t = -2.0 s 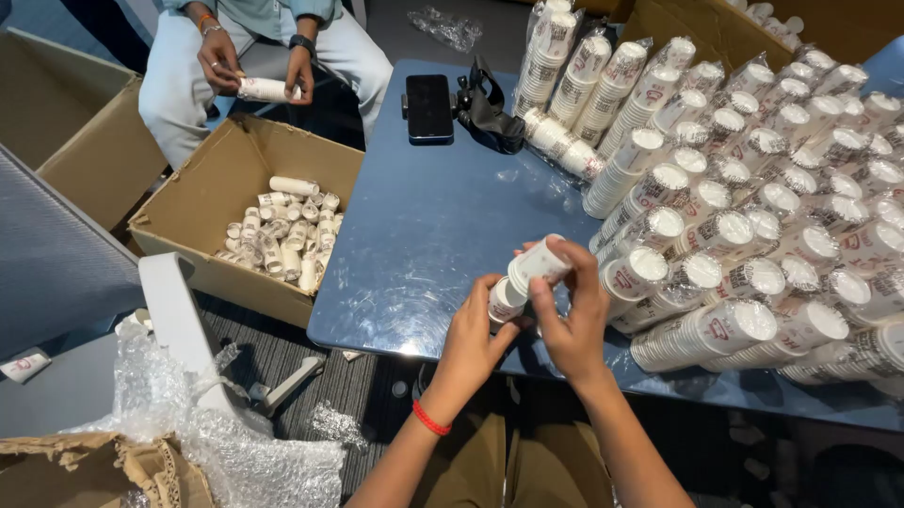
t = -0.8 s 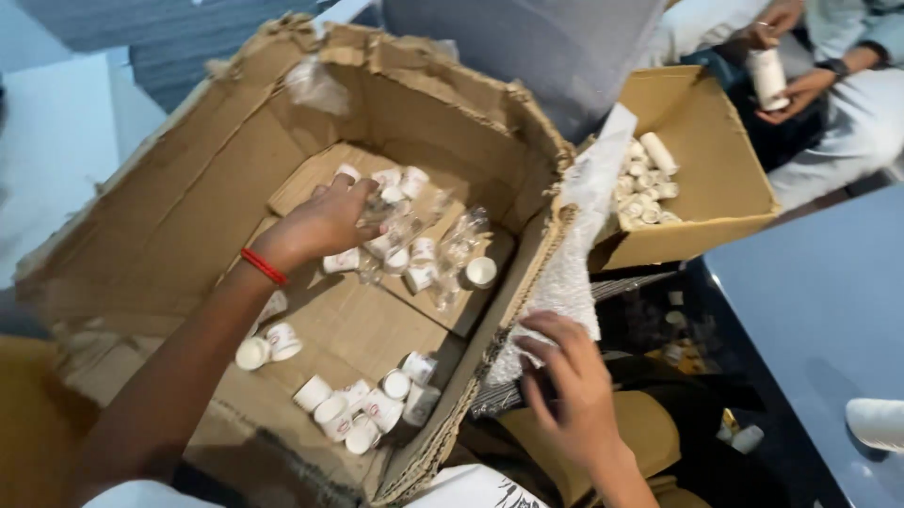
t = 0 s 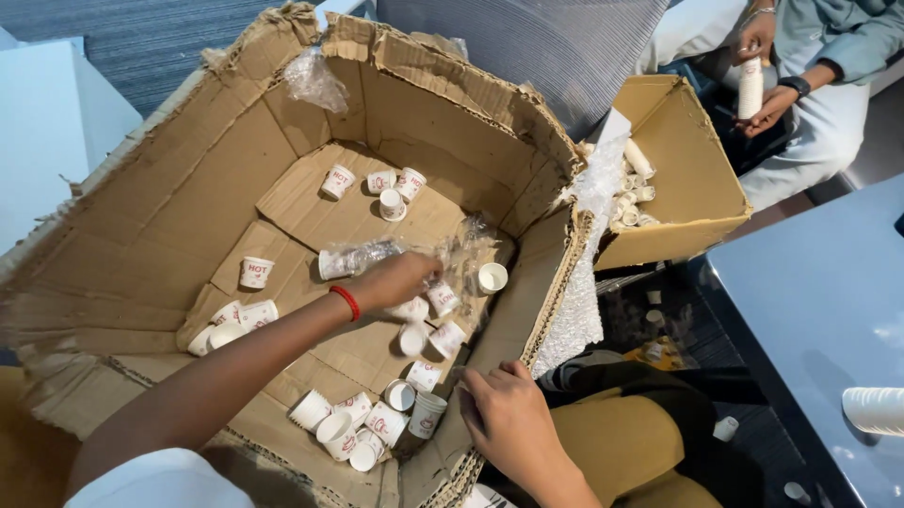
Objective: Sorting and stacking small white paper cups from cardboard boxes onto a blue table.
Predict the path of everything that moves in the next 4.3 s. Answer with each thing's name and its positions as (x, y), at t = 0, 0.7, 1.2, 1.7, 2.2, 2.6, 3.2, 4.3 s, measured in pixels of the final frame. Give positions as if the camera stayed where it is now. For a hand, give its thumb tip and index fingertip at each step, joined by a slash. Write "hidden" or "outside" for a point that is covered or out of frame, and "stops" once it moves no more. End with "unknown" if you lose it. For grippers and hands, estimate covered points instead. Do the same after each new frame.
clear plastic sleeve: (360, 257) (382, 295) (407, 254) (311, 257) (348, 192) stops
left hand: (422, 286)/(437, 275) (393, 283)/(389, 230) (382, 263)/(388, 255) (309, 237)/(298, 230) (311, 194)/(312, 160) (422, 216)/(423, 162) (392, 253)/(407, 238) (370, 455)/(449, 418)
right hand: (463, 400)/(466, 383) (460, 351)/(469, 331) (473, 352)/(480, 333) (472, 354)/(479, 335) (458, 364)/(468, 338) (468, 305)/(481, 276) (494, 296)/(482, 283) (475, 339)/(450, 307)

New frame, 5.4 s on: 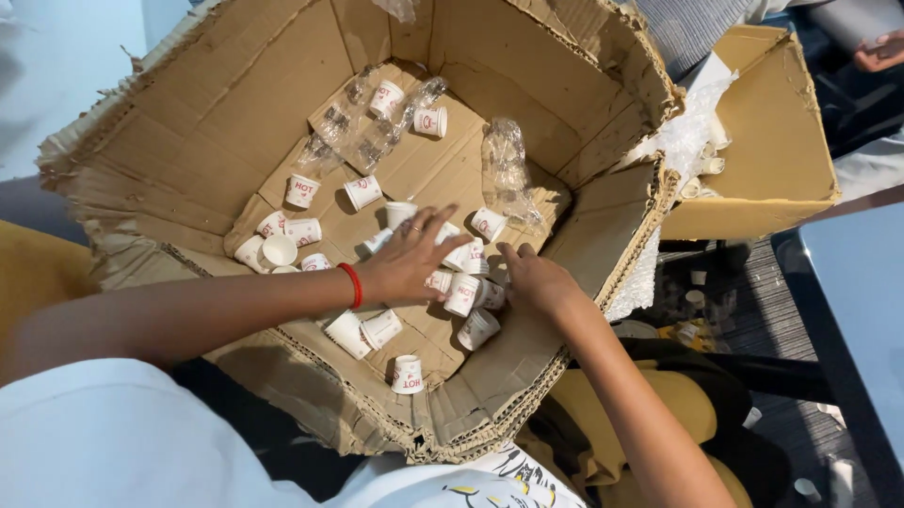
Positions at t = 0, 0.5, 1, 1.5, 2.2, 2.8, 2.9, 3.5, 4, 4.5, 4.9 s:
left hand: (444, 299)/(474, 245) (401, 290)/(415, 213) (455, 327)/(459, 274) (465, 326)/(463, 269) (449, 347)/(461, 277) (452, 318)/(473, 241) (459, 304)/(494, 223) (801, 370)/outside outside outside outside
right hand: (511, 289)/(503, 244) (505, 308)/(490, 245) (498, 345)/(467, 271) (492, 360)/(468, 277) (481, 385)/(460, 291) (471, 352)/(464, 271) (466, 331)/(475, 255) (809, 368)/outside outside outside outside

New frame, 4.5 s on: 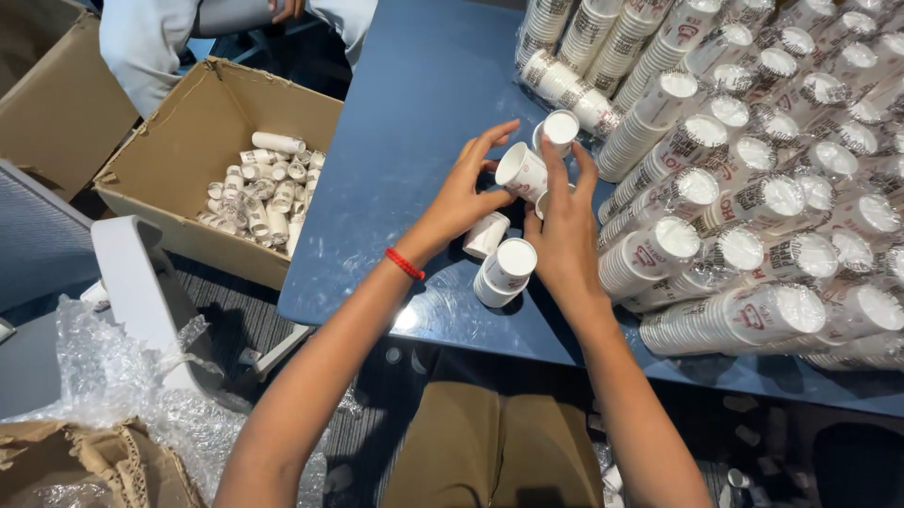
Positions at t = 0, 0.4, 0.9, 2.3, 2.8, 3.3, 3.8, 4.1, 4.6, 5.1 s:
tall stack of white paper cups: (504, 272) (504, 272) (504, 272) (504, 272) (504, 272) (504, 272) (518, 297) stops
short stack of cups printed HOT: (521, 172) (424, 74) (424, 74) (424, 74) (424, 74) (424, 74) (424, 74) (424, 74) (424, 74) (459, 73)
white paper cup with red print: (557, 134) (541, 144) stops
white paper cup with red print: (486, 234) (460, 246) (446, 235) (534, 281) hidden hidden hidden hidden hidden hidden
white paper cup with red print: hidden (476, 208) (476, 208) (476, 208) (401, 303) (519, 295) (523, 286) hidden hidden hidden
short stack of white paper cups: (548, 203) (522, 192) (512, 192) (508, 201) (507, 205) (511, 197) (538, 211) (531, 240) (535, 283) hidden
left hand: (515, 197)/(520, 118) (478, 249)/(470, 192) (472, 268)/(428, 203) (556, 304)/(523, 266) (421, 309)/(411, 277) (568, 303)/(526, 262) (547, 314)/(512, 265) (537, 313)/(506, 266) (454, 186)/(448, 125) (472, 104)/(471, 73)
right hand: (531, 210)/(547, 138) (520, 213)/(530, 178) (499, 211)/(527, 191) (493, 210)/(509, 183) (492, 207)/(509, 186) (521, 189)/(513, 169) (577, 195)/(522, 171) (575, 248)/(554, 185) (609, 326)/(580, 231) (610, 282)/(552, 226)

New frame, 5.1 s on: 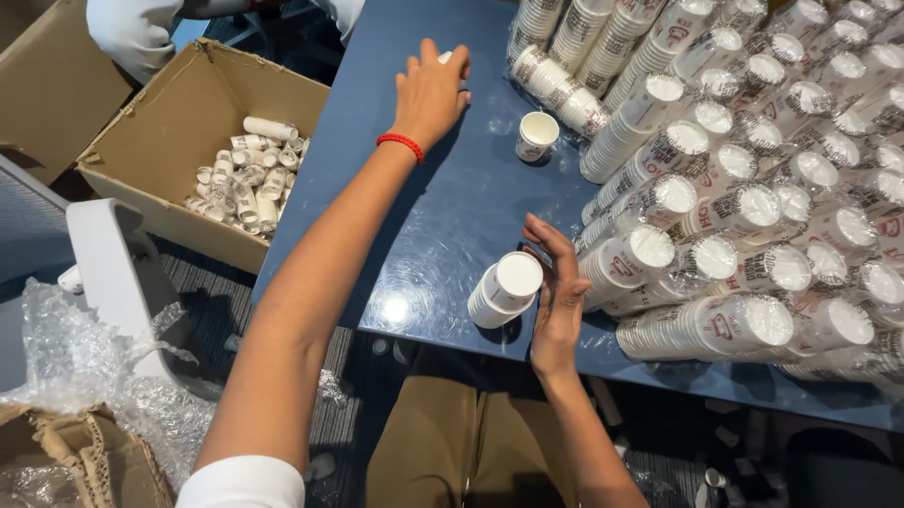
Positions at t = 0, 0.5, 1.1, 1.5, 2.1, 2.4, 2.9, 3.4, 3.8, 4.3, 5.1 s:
tall stack of white paper cups: (504, 289) (504, 289) (504, 289) (504, 289) (488, 292) (488, 304) (481, 302) (481, 302) (481, 302) (508, 269) (512, 265)
short stack of cups printed HOT: (449, 62) (489, 145) (432, 490) (421, 401) (401, 363) (423, 367) (428, 430) (381, 410) (384, 397) (416, 341) (483, 294)
white paper cup with red print: (535, 135) (503, 129) (513, 424) (546, 296) (496, 279) hidden hidden hidden hidden hidden hidden
white paper cup with red logo: hidden hidden hidden hidden hidden hidden hidden (488, 376) (582, 280) (513, 250) hidden
left hand: (464, 95)/(463, 62) (496, 156)/(498, 131) (473, 380)/(508, 398) (447, 338)/(472, 309) (418, 338)/(395, 297) (461, 345)/(439, 279) (474, 416)/(462, 367) (432, 391)/(424, 350) (427, 372)/(420, 341) (434, 326)/(424, 305) (483, 307)/(480, 262)
right hand: (590, 285)/(536, 224) (565, 304)/(532, 229) (527, 501)/(559, 419) (538, 311)/(573, 260) (459, 302)/(528, 261) (447, 325)/(536, 282) (471, 429)/(485, 397) (501, 407)/(531, 373) (567, 332)/(603, 238) (485, 270)/(527, 214) (484, 281)/(519, 236)

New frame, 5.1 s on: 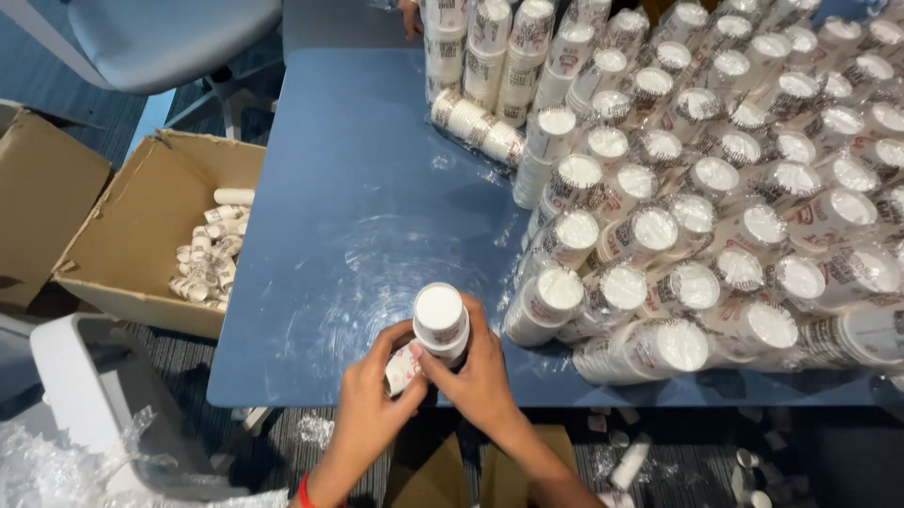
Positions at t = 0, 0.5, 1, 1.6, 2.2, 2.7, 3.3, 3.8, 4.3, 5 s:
tall stack of white paper cups: (441, 325) (411, 428) outside outside outside outside outside outside outside outside
short stack of cups printed HOT: (404, 368) outside hidden hidden hidden hidden hidden hidden hidden hidden
left hand: (422, 370)/(413, 324) outside/(339, 469) outside outside outside outside outside outside outside outside
right hand: (416, 345)/(443, 294) (356, 461)/(403, 384) outside outside outside outside outside outside outside outside

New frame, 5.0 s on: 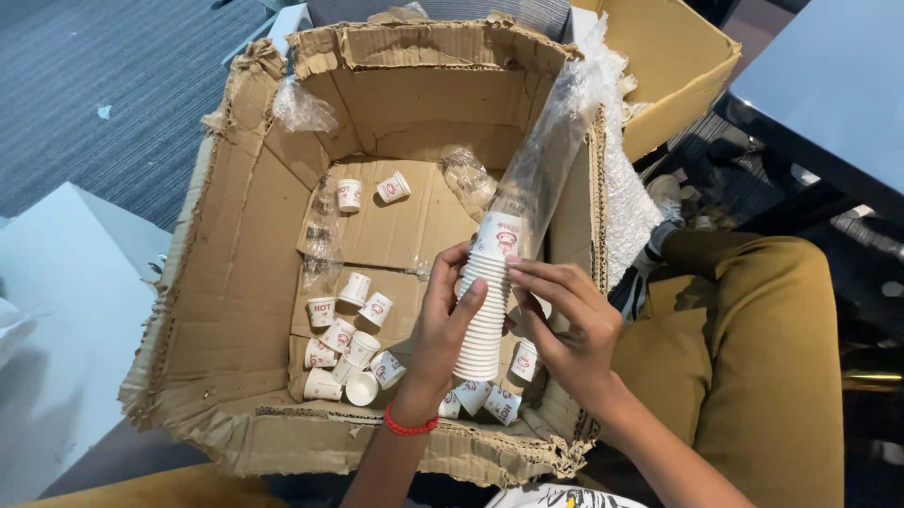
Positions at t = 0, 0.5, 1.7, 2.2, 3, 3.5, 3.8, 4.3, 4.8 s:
tall stack of white paper cups: (487, 296) (484, 301) (528, 289) (532, 295) (521, 278) (506, 280) (504, 272) (523, 314) (522, 310)
clear plastic sleeve: (537, 169) (551, 181) (476, 202) (499, 241) (516, 252) (499, 254) (503, 250) (525, 300) (527, 303)
left hand: (480, 280)/(480, 247) (459, 271)/(473, 265) (503, 296)/(501, 297) (549, 358)/(537, 351) (519, 321)/(506, 315) (500, 315)/(485, 315) (494, 312)/(487, 307) (506, 312)/(490, 315) (519, 315)/(505, 298)
right hand: (523, 300)/(515, 271) (513, 320)/(508, 299) (533, 328)/(549, 286) (583, 314)/(578, 314) (529, 321)/(540, 282) (543, 301)/(534, 300) (534, 313)/(535, 314) (547, 299)/(550, 301) (555, 300)/(548, 302)

